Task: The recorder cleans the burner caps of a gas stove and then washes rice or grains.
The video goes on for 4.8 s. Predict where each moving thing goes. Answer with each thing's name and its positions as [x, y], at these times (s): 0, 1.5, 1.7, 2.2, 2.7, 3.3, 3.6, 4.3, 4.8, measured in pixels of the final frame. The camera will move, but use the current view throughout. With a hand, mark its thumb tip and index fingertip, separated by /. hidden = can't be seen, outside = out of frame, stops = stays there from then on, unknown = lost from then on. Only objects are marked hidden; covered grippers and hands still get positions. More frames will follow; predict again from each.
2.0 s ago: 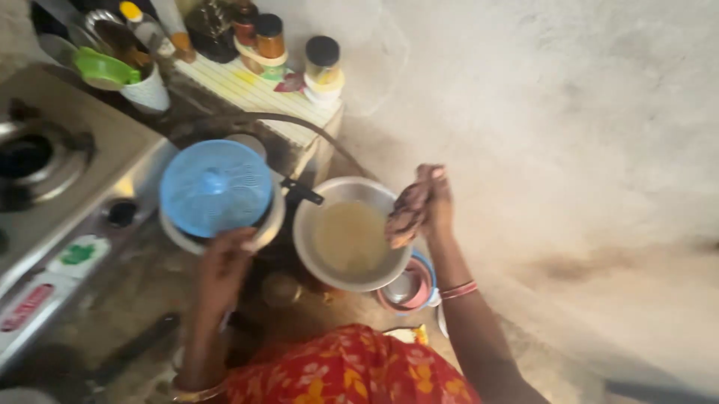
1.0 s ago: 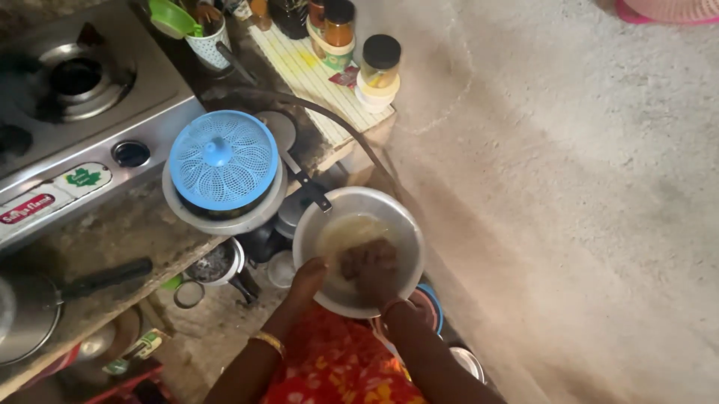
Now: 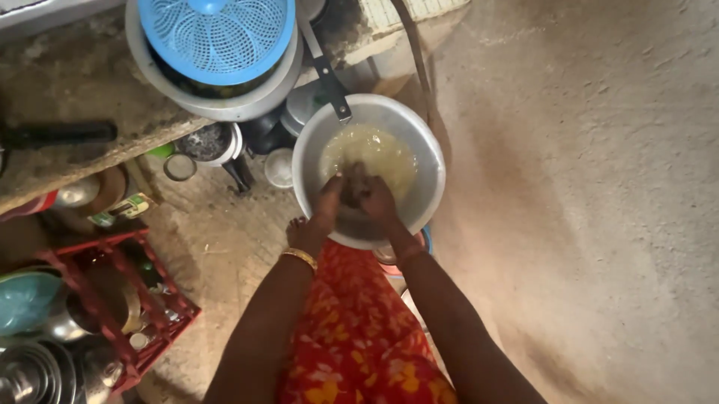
pink cloth with dark trim: [355, 185] [384, 201] [376, 191] [368, 192] [375, 178] [390, 181] [388, 175] [188, 142] outside
left hand: [341, 177]/[348, 176] [374, 205]/[391, 187] [379, 201]/[377, 186] [369, 200]/[369, 191] [374, 200]/[378, 187] [385, 195]/[386, 177] [382, 187]/[381, 174] [105, 176]/[111, 139] outside
right hand: [362, 190]/[363, 182] [373, 214]/[369, 187] [368, 209]/[360, 177] [371, 202]/[370, 184] [383, 186]/[379, 163] [386, 193]/[387, 170] [390, 184]/[390, 167] [236, 109]/[234, 100] unknown

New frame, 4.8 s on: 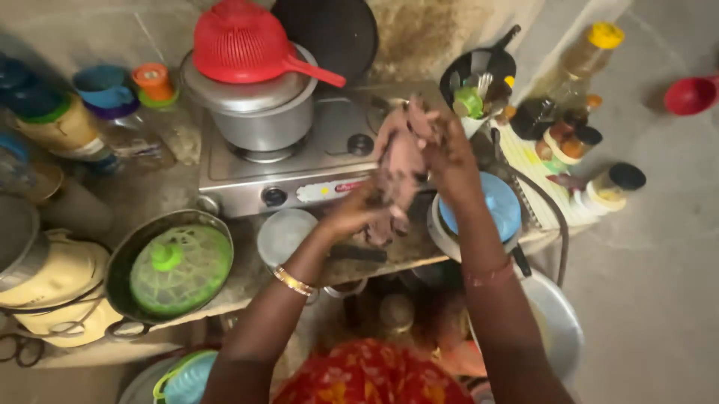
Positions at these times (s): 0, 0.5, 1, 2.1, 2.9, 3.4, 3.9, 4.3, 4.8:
pink cloth with dark trim: [400, 166] [354, 127] [344, 117] [339, 77] [371, 36] [348, 69] [372, 80] [360, 81] [345, 66]
round black burner cap: hidden hidden hidden [332, 66] [326, 78] [339, 63] [331, 73] [341, 58] [339, 90]
left hand: [381, 200]/[381, 177] [338, 114]/[341, 109] [344, 134]/[342, 108] [316, 60]/[330, 44] [303, 68]/[331, 63] [332, 52]/[338, 47] [309, 60]/[330, 54] [349, 62]/[345, 49] [332, 77]/[344, 84]
right hand: [416, 137]/[423, 115] [348, 145]/[364, 105] [339, 136]/[342, 117] [340, 77]/[338, 58] [373, 45]/[370, 24] [348, 73]/[349, 51] [379, 77]/[373, 69] [363, 64]/[357, 52] [355, 76]/[346, 56]

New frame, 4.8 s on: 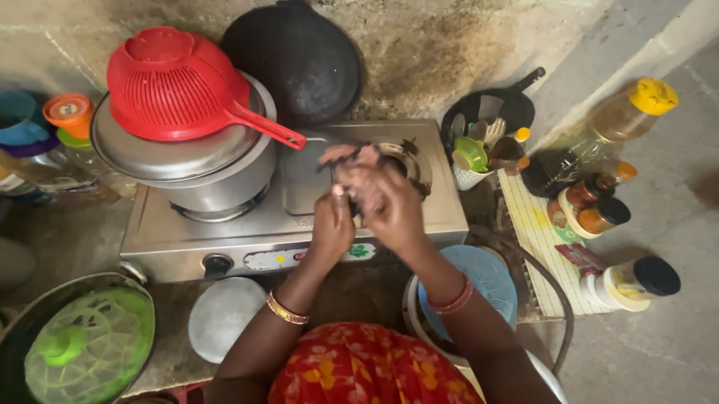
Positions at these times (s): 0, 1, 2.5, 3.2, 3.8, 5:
pink cloth with dark trim: [356, 171] [375, 199] [346, 219] [332, 206] [368, 215] [343, 201]
round black burner cap: [346, 200] [336, 198] [322, 186] [365, 194] [391, 167] [384, 170]
left hand: [337, 189]/[354, 187] [307, 183]/[341, 173] [304, 169]/[325, 155] [357, 191]/[359, 180] [366, 217]/[359, 211] [333, 198]/[322, 177]
right hand: [368, 193]/[358, 168] [372, 211]/[371, 182] [338, 228]/[339, 195] [368, 206]/[354, 177] [404, 178]/[392, 145] [370, 156]/[372, 130]

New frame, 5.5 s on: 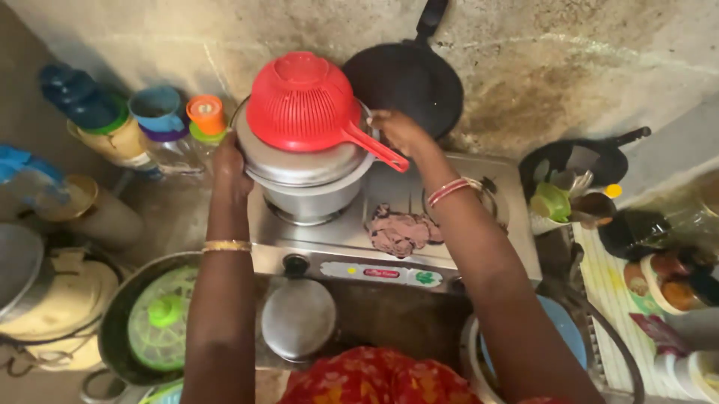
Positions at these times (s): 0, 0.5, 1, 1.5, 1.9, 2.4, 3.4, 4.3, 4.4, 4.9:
pink cloth with dark trim: [401, 231] [401, 231] [401, 231] [401, 231] [401, 231] [386, 220] [376, 197] [375, 196] [374, 195] [285, 224]
steel drip tray with black pan support: [306, 218] [306, 218] [306, 218] [306, 218] [306, 218] [307, 191] [364, 253] [377, 292] [373, 290] [361, 286]
lidded aluminium pot with red colander: [304, 137] [332, 162] [495, 194] [520, 180] [507, 168] stops
left hand: [226, 131]/[248, 123] [248, 162]/[263, 150] [415, 173]/[430, 159] [449, 149]/[456, 151] [437, 169]/[439, 165] [282, 193]/[280, 190] [348, 245]/[349, 234] [354, 287]/[363, 283] [353, 287]/[360, 280] [263, 209]/[259, 205]
right hand: [369, 116]/[363, 118] [409, 157]/[402, 151] [582, 211]/[573, 203] [603, 193]/[595, 192] [619, 189]/[612, 189] [370, 248]/[368, 209] [348, 159]/[351, 156] [355, 160]/[360, 159] [355, 159]/[360, 159] [295, 202]/[292, 164]

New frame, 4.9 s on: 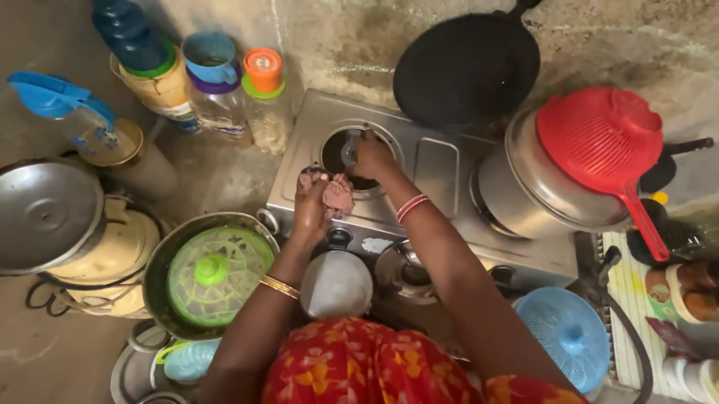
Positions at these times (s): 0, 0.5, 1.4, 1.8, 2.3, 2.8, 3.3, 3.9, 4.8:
pink cloth with dark trim: [334, 193] [357, 182] [370, 186] [404, 121] [400, 121] [334, 97] [309, 103] [319, 107] [321, 187]
round black burner cap: [355, 150] [417, 200] [431, 196] stops
left hand: [327, 176]/[322, 172] [338, 157]/[347, 157] [362, 181]/[366, 163] [363, 181]/[366, 167] [370, 184]/[375, 173] [361, 180]/[366, 177] [362, 183]/[365, 181] [330, 125]/[324, 93] [327, 218]/[331, 193]
right hand: [348, 172]/[349, 132] [407, 208]/[413, 195] [385, 192]/[372, 182] [407, 128]/[403, 116] [390, 129]/[389, 120] [337, 107]/[327, 92] [312, 123]/[303, 113] [376, 112]/[370, 99] [394, 157]/[392, 132]

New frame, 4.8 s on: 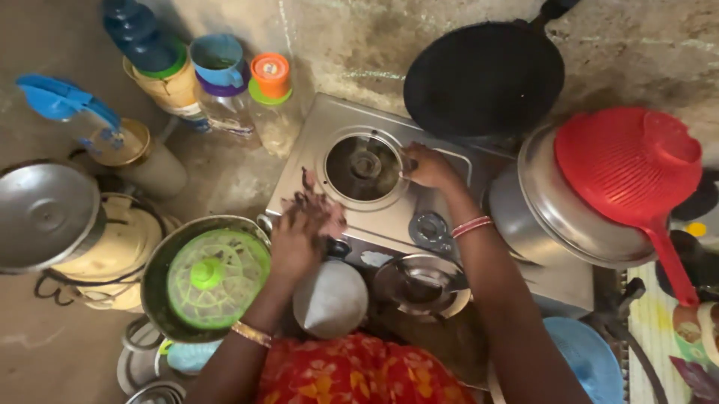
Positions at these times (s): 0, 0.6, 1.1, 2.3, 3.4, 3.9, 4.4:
pink cloth with dark trim: [318, 210] [359, 222] [374, 221] [332, 140] [328, 165] [375, 120] [420, 200]
left hand: [323, 240]/[329, 215] [362, 242]/[366, 219] [368, 226]/[372, 215] [327, 160]/[333, 142] [305, 194]/[291, 167] [320, 190]/[299, 166] [327, 195]/[310, 175]
right hand: [400, 176]/[400, 150] [400, 182]/[403, 163] [405, 183]/[403, 160] [403, 186]/[402, 159] [305, 193]/[293, 178] [350, 129]/[344, 111] [380, 199]/[394, 181]

